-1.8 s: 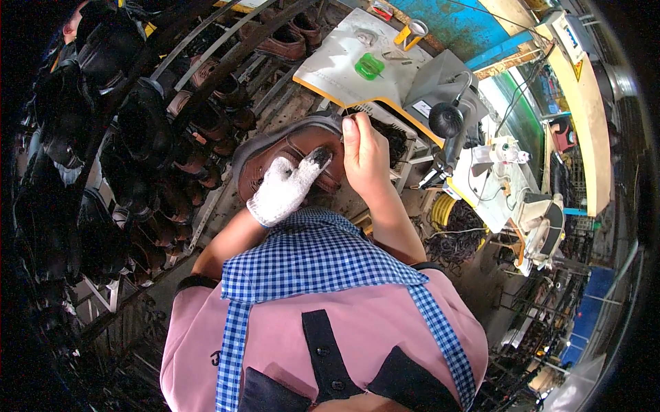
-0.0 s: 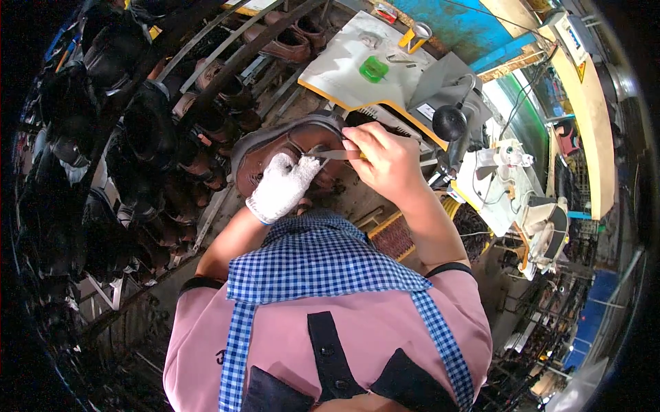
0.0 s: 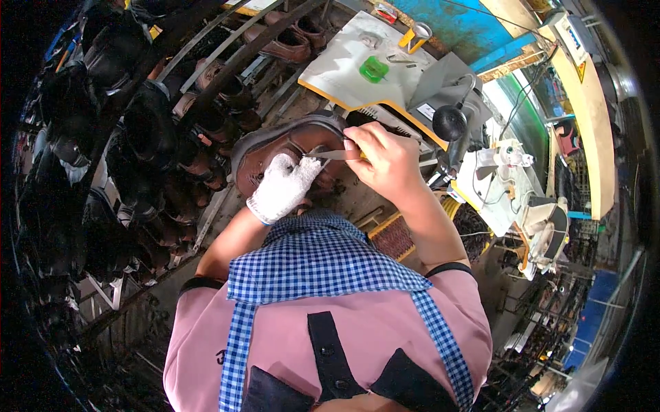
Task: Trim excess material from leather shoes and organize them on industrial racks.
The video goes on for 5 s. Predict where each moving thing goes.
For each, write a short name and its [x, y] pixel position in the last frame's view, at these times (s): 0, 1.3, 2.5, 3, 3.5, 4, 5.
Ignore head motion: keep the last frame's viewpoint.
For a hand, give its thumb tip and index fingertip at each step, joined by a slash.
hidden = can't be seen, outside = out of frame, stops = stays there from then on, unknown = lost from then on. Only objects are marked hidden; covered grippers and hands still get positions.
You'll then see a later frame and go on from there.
brown leather shoe: [280, 147] [284, 127] [288, 85] [319, 130] [312, 128] [283, 164] [284, 188]
yellow-handled trimming knife: [342, 154] hidden hidden hidden hidden [353, 144] [353, 165]
left hand: [317, 156]/[321, 154] [342, 151]/[325, 149] [314, 129]/[304, 121] [309, 185]/[315, 172] [297, 129]/[282, 93] [298, 147]/[297, 113] [301, 176]/[309, 143]
right hand: [352, 149]/[349, 136] [342, 173]/[346, 178] [334, 154]/[332, 150] [335, 125]/[352, 111] [328, 135]/[343, 118] [333, 152]/[340, 127] [345, 168]/[349, 159]

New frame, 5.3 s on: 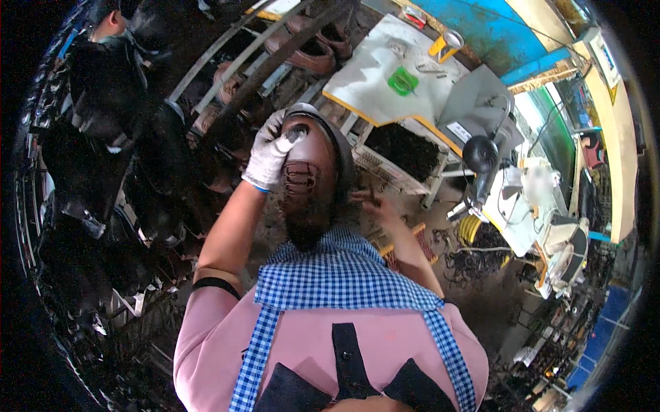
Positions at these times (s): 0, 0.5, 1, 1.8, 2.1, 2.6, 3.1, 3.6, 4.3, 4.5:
brown leather shoe: [312, 177] [309, 117] hidden hidden hidden hidden hidden hidden hidden hidden
yellow-handled trimming knife: hidden hidden hidden hidden hidden hidden hidden hidden [333, 201] [345, 192]
black leather shoe: [83, 158] [83, 158] [83, 158] [67, 149] [81, 168] [84, 158] [171, 255] [266, 227] stops
left hand: [301, 130]/[302, 113] [293, 149]/[287, 131] [163, 239]/[156, 224] [107, 163]/[92, 158] [84, 256]/[49, 235] [79, 280]/[60, 266] [247, 301]/[212, 266] [196, 219]/[242, 199] [306, 246]/[306, 218] [310, 243]/[311, 214]
right hand: [359, 206]/[355, 196] [340, 137]/[323, 140] [324, 100]/[316, 109] [159, 156]/[152, 108] [112, 191]/[72, 149] [92, 153]/[106, 149] [250, 257]/[274, 251] [273, 213]/[268, 162] [300, 210]/[324, 191] [313, 187]/[339, 188]

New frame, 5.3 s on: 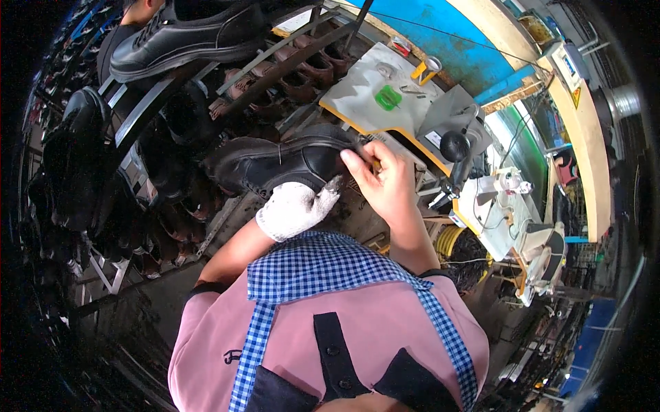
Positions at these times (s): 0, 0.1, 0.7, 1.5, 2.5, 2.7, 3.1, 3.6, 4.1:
yellow-handled trimming knife: [371, 165] hidden hidden hidden [386, 168] [327, 193] [308, 212] hidden hidden
black leather shoe: [284, 165] [286, 161] [287, 139] [328, 170] [285, 176] [273, 201] [263, 217] [262, 154] [164, 121]
left hand: [328, 191]/[335, 167] [334, 186]/[340, 163] [341, 167]/[335, 152] [333, 160]/[341, 150] [277, 165]/[276, 114] [288, 191]/[299, 140] [294, 203]/[303, 152] [229, 143]/[228, 93] [213, 224]/[161, 164]
right hand: [347, 158]/[365, 163] [356, 160]/[366, 171] [350, 172]/[359, 180] [359, 198]/[370, 144] [361, 166]/[358, 159] [337, 174]/[317, 160] [331, 186]/[331, 174] [327, 171]/[327, 156] [247, 152]/[224, 164]

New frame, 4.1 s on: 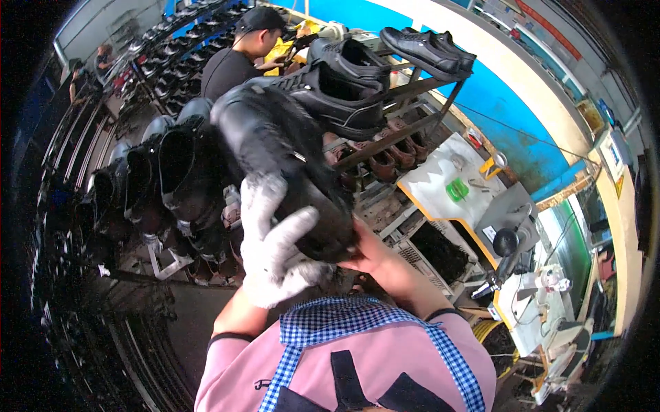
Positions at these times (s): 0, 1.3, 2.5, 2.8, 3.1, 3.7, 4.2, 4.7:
yellow-handled trimming knife: hidden hidden [236, 335] [260, 338] [270, 308] [260, 318] hidden hidden
black leather shoe: [284, 165] [192, 168] stops
black leather shoe: [106, 194] [89, 234] [199, 356] [218, 360] [235, 355] [220, 345] [212, 349] [210, 351]
left hand: [323, 262]/[303, 207] [93, 244]/[82, 235] [223, 341]/[214, 330] [251, 336]/[242, 333] [263, 337]/[260, 337] [256, 323]/[250, 328] [246, 322]/[237, 322] [238, 341]/[228, 337]
right hand: [341, 214]/[318, 217] [253, 250]/[248, 244] [235, 319]/[210, 329] [253, 314]/[239, 317] [260, 313]/[251, 316] [264, 306]/[260, 301] [253, 317]/[260, 315] [250, 320]/[248, 319]

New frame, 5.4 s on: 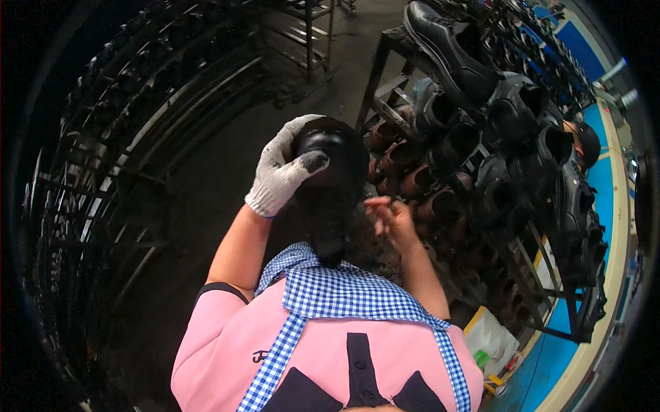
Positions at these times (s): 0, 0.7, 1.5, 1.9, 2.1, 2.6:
yellow-handled trimming knife: hidden [368, 244] hidden hidden hidden [470, 121]
black leather shoe: [330, 185] [328, 235] [344, 181] [381, 86] [351, 59] [407, 6]
black leather shoe: [451, 57] [451, 57] [451, 57] [451, 57] [451, 57] [447, 70]
left hand: [322, 155]/[312, 118] [357, 230]/[375, 197] [349, 162]/[362, 126] [346, 181]/[349, 137] [331, 150]/[328, 129] [370, 36]/[384, 14]
right hand: [375, 212]/[367, 206] [390, 222]/[391, 214] [359, 229]/[363, 213] [380, 139]/[360, 126] [362, 128]/[365, 110] [454, 108]/[472, 117]

